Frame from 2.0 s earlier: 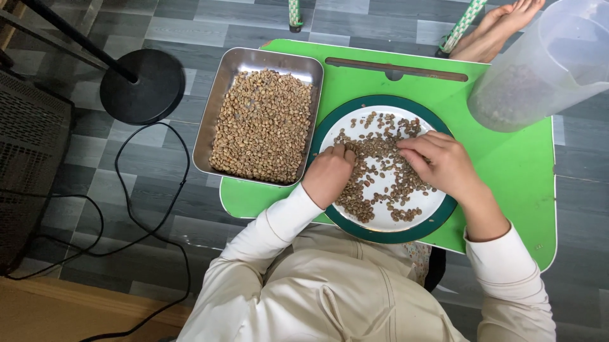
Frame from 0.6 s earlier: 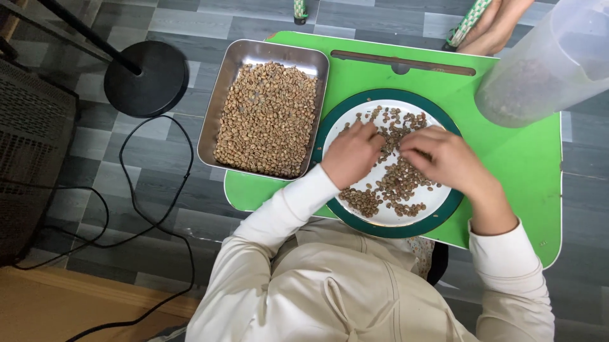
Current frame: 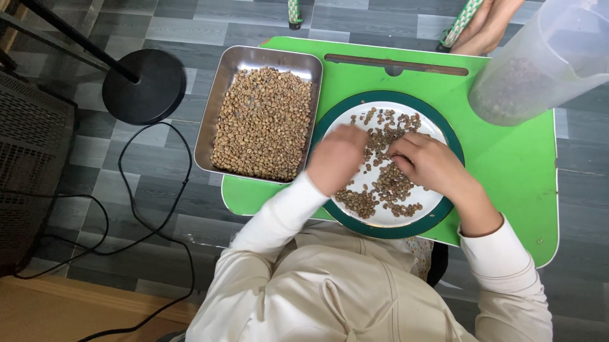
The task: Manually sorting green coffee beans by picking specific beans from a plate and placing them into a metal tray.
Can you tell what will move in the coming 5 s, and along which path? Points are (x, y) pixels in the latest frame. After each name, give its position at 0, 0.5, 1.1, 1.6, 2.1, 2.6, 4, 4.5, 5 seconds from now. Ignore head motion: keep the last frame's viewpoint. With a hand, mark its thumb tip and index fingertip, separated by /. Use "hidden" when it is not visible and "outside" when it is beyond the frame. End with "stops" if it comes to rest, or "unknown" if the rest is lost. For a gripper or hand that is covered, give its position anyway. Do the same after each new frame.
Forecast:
loose brownish-green coffee beans: (383, 167) (378, 165) (380, 158) (380, 166) (379, 167) (380, 158) (380, 162) (369, 159) (380, 157)
left hand: (358, 150)/(360, 140) (340, 161)/(345, 158) (369, 176)/(374, 170) (358, 163)/(374, 156) (346, 172)/(344, 166) (377, 184)/(377, 178) (364, 162)/(370, 157) (320, 138)/(321, 128) (371, 176)/(372, 167)
right hand: (396, 160)/(394, 155) (399, 157)/(395, 156) (395, 168)/(389, 162) (393, 160)/(397, 160) (380, 130)/(377, 128) (414, 180)/(408, 150) (398, 158)/(393, 147) (378, 175)/(372, 167) (395, 166)/(395, 165)

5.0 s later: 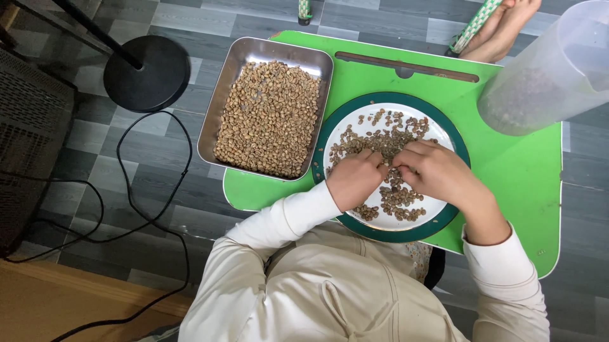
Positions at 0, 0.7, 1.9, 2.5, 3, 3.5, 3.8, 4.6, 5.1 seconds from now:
loose brownish-green coffee beans: (386, 160) (377, 163) (386, 171) (385, 174) (389, 170) (397, 168) (387, 171) stops
left hand: (376, 179)/(378, 170) (315, 133)/(321, 129) (360, 196)/(360, 187) (370, 191)/(346, 154) (375, 178)/(367, 149) (389, 187)/(388, 163) (352, 141)/(359, 130) (325, 129)/(334, 122) (367, 184)/(369, 167)
right hand: (402, 170)/(402, 169) (386, 171)/(390, 172) (332, 138)/(334, 136) (313, 113)/(296, 106) (398, 166)/(386, 162) (420, 174)/(415, 161) (414, 175)/(418, 169) (417, 172)/(415, 166) (393, 173)/(389, 157)

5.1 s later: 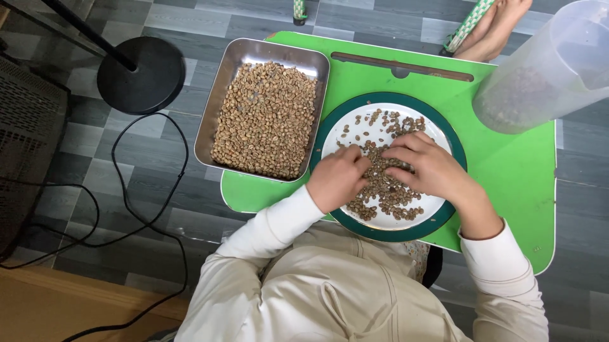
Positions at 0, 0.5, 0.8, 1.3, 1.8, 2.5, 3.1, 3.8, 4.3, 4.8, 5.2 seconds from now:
loose brownish-green coffee beans: (381, 171) (377, 170) (377, 171) (387, 171) (390, 171) stops
left hand: (364, 182)/(365, 165) (352, 151)/(358, 146) (345, 164)/(347, 157) (370, 180)/(369, 172) (368, 171)/(369, 170) (379, 175)/(381, 169) (337, 146)/(333, 142) (357, 172)/(359, 170) (359, 168)/(376, 158) (329, 136)/(342, 126) (289, 124)/(298, 111)
right hand: (389, 171)/(386, 156) (378, 175)/(372, 170) (376, 172)/(376, 171) (381, 174)/(381, 172) (383, 171)/(382, 169) (386, 172)/(389, 171) (383, 161)/(381, 152) (382, 164)/(386, 162) (392, 162)/(396, 165) (386, 158)/(391, 160) (380, 164)/(385, 161)

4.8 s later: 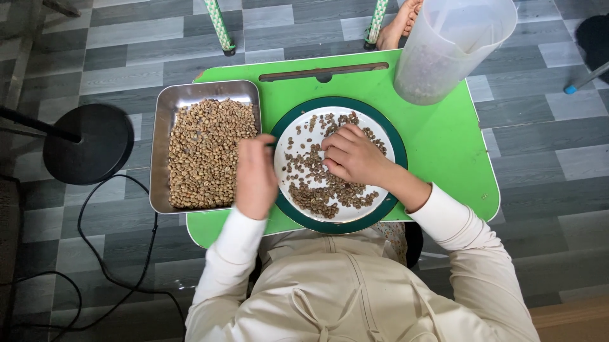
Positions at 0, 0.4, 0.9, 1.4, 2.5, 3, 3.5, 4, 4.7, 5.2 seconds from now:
loose brownish-green coffee beans: (329, 169) (328, 169) (333, 169) (336, 164) (335, 167) (331, 170) (316, 182) (320, 171) stops
left hand: (266, 151)/(274, 139) (224, 150)/(227, 137) (303, 157)/(315, 151) (231, 141)/(232, 133) (308, 176)/(309, 173) (230, 150)/(234, 139) (157, 148)/(146, 134) (293, 185)/(293, 174) (302, 174)/(304, 169) (258, 149)/(257, 136)
right hand: (323, 158)/(330, 158) (319, 164)/(324, 160) (318, 166)/(321, 159) (321, 195)/(302, 170) (326, 158)/(324, 158) (328, 148)/(324, 148) (262, 136)/(243, 127) (339, 187)/(334, 167) (329, 159)/(320, 154) (325, 152)/(316, 151)

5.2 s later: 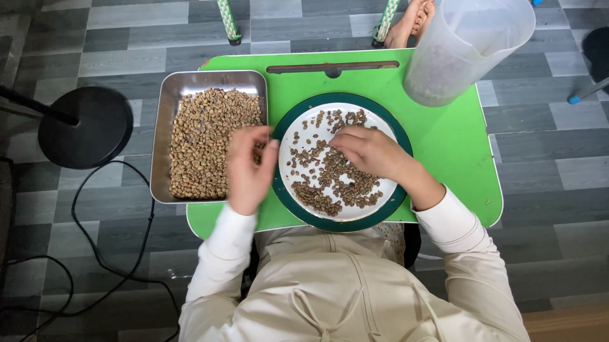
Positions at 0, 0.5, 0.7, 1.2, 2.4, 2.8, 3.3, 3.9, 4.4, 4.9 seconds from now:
left hand: (273, 141)/(273, 129) (238, 135)/(252, 130) (233, 140)/(213, 121) (307, 189)/(309, 182) (241, 147)/(238, 141) (303, 157)/(310, 146) (312, 161)/(327, 163) (273, 150)/(276, 135) (252, 135)/(267, 134) (319, 160)/(318, 148)
right hand: (340, 147)/(331, 145) (335, 181)/(324, 171) (330, 186)/(323, 174) (327, 166)/(330, 165) (334, 177)/(331, 172) (328, 168)/(329, 168) (329, 169)/(320, 166) (332, 157)/(321, 157) (352, 147)/(348, 141) (344, 143)/(342, 140)

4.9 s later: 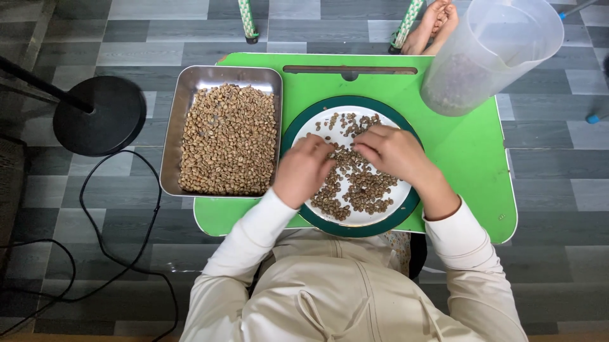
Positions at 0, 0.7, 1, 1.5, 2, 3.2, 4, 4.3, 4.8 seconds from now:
left hand: (330, 162)/(330, 150) (329, 162)/(332, 161) (321, 159)/(328, 154) (286, 152)/(283, 141) (315, 179)/(317, 167) (301, 142)/(307, 137) (281, 133)/(289, 126) (342, 169)/(347, 164) (330, 164)/(333, 165)
right hand: (357, 147)/(356, 144) (346, 162)/(347, 163) (346, 161)/(348, 161) (339, 198)/(326, 174) (345, 172)/(343, 171) (356, 157)/(355, 156) (396, 145)/(388, 134) (372, 164)/(365, 147) (375, 153)/(371, 148)

